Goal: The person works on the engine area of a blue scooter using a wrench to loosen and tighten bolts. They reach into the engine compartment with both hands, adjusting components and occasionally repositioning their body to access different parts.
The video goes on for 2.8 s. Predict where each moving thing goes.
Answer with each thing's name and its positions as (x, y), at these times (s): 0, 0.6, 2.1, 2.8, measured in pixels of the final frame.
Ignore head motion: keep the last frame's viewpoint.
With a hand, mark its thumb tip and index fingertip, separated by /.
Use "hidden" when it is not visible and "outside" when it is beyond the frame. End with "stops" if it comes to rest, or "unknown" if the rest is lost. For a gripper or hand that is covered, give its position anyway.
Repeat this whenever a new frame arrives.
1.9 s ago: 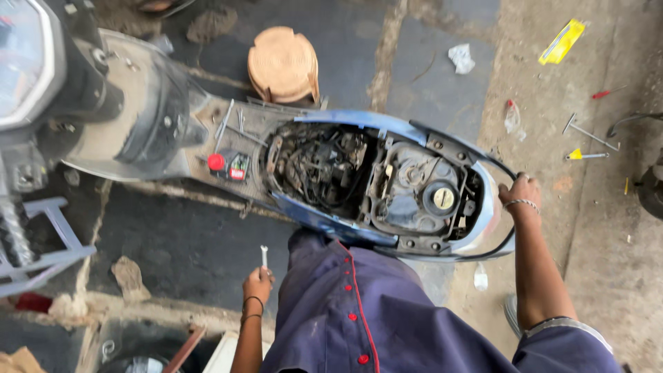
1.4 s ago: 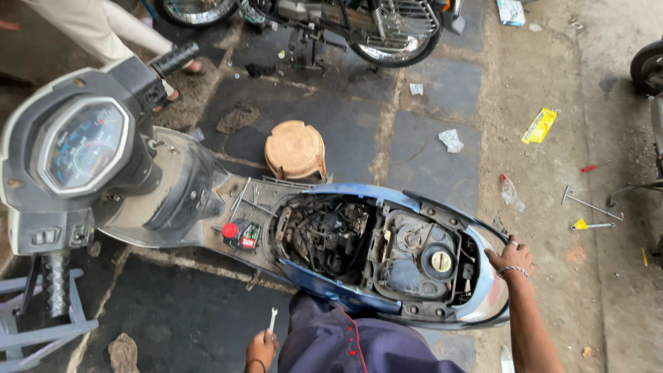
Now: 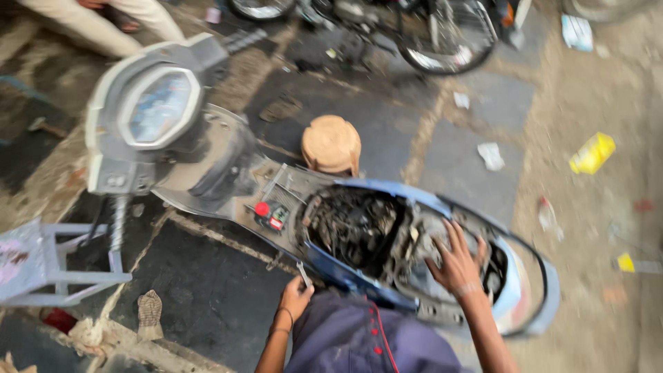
small silver open-end wrench: (304, 276) (276, 319) hidden hidden
left hand: (312, 286)/(309, 283) (283, 330)/(281, 328) (350, 255)/(348, 259) (361, 262)/(355, 262)
right hand: (428, 259)/(435, 237) (394, 257)/(400, 250) (494, 308)/(493, 303) (546, 350)/(538, 342)

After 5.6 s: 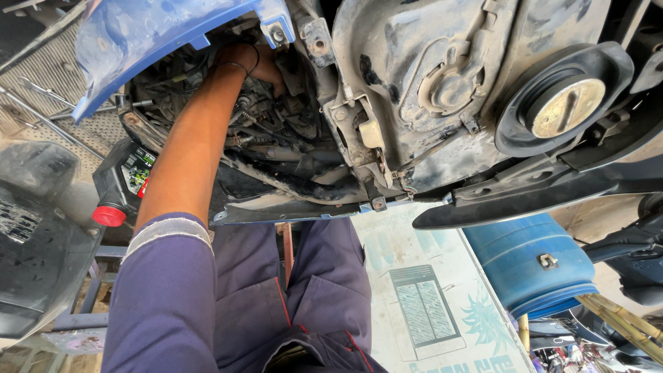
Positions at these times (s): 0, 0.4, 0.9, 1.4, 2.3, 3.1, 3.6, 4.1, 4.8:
small silver open-end wrench: hidden hidden hidden hidden hidden (468, 148) (483, 151) stops
left hand: (275, 98)/(270, 70) (275, 97)/(272, 65) (274, 97)/(271, 65) (283, 90)/(272, 70) (306, 104)/(284, 98) (310, 114)/(290, 98) (311, 117)/(289, 101) (315, 125)/(299, 101) (311, 122)/(296, 100)

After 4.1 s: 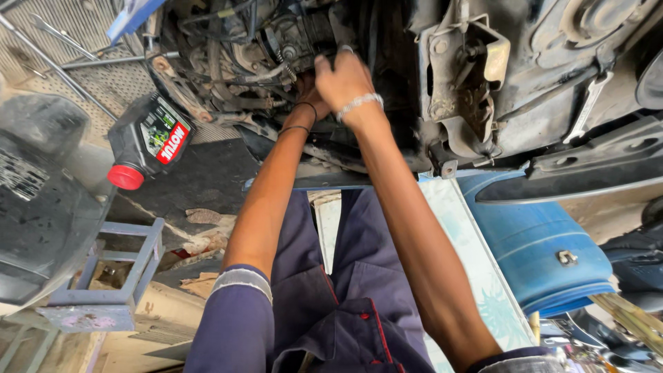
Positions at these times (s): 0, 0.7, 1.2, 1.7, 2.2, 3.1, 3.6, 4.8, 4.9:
right hand: (321, 57)/(336, 62) (305, 35)/(318, 40) (298, 29)/(316, 59) (299, 28)/(315, 50) (303, 38)/(320, 55) (301, 34)/(319, 42) (303, 38)/(312, 61) (299, 35)/(319, 51) (299, 38)/(319, 53)

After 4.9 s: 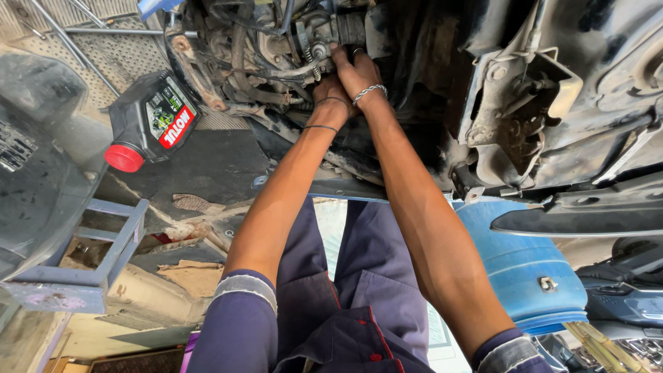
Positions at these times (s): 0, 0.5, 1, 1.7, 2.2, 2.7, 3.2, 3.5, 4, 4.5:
left hand: (361, 93)/(347, 82) (352, 82)/(342, 82) (351, 72)/(344, 75) (350, 69)/(342, 61) (348, 77)/(340, 74) (355, 81)/(345, 69) (352, 68)/(342, 57) (355, 75)/(346, 66) (350, 78)/(340, 60) (353, 65)/(342, 47)

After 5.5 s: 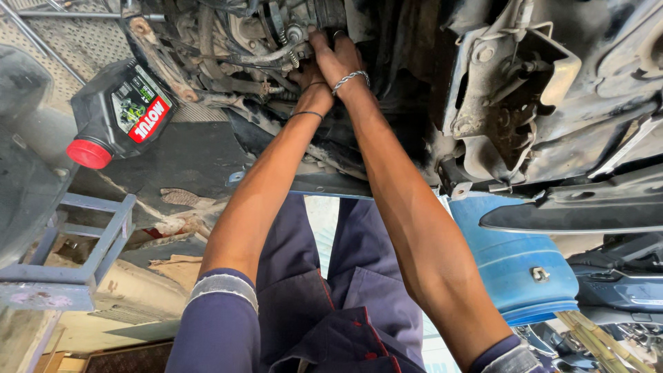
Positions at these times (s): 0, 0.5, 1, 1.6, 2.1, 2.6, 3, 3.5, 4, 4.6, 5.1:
left hand: (343, 57)/(326, 41) (340, 54)/(324, 35) (339, 62)/(328, 49) (333, 59)/(330, 54) (334, 65)/(328, 51) (336, 87)/(324, 60) (324, 51)/(325, 32) outside/(327, 3) outside outside outside
right hand: (305, 20)/(320, 39) (303, 15)/(315, 31) (306, 18)/(317, 35) (302, 17)/(320, 38) (302, 16)/(318, 39) (324, 31)/(320, 41) (333, 19)/(319, 15) (327, 45)/(323, 30) (329, 47)/(328, 35) (323, 42)/(326, 29) (327, 54)/(328, 28)

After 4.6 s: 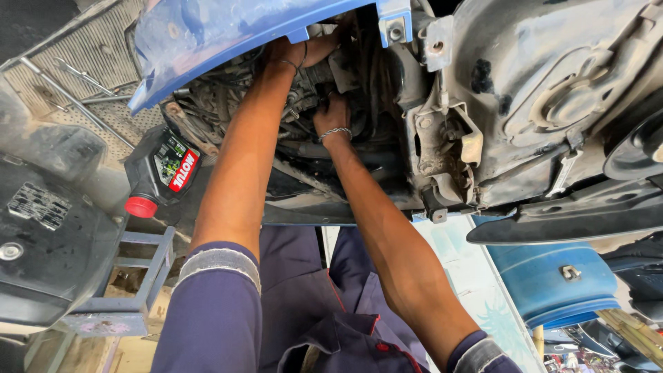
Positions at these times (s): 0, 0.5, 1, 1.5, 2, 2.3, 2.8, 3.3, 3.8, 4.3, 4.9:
left hand: (357, 22)/(331, 12) (350, 29)/(322, 19) (350, 27)/(324, 15) (344, 35)/(327, 29) (347, 28)/(327, 28) (349, 30)/(328, 24) (350, 28)/(333, 12) (347, 21)/(328, 18) (351, 20)/(312, 70) (350, 20)/(317, 56) (352, 23)/(321, 18)

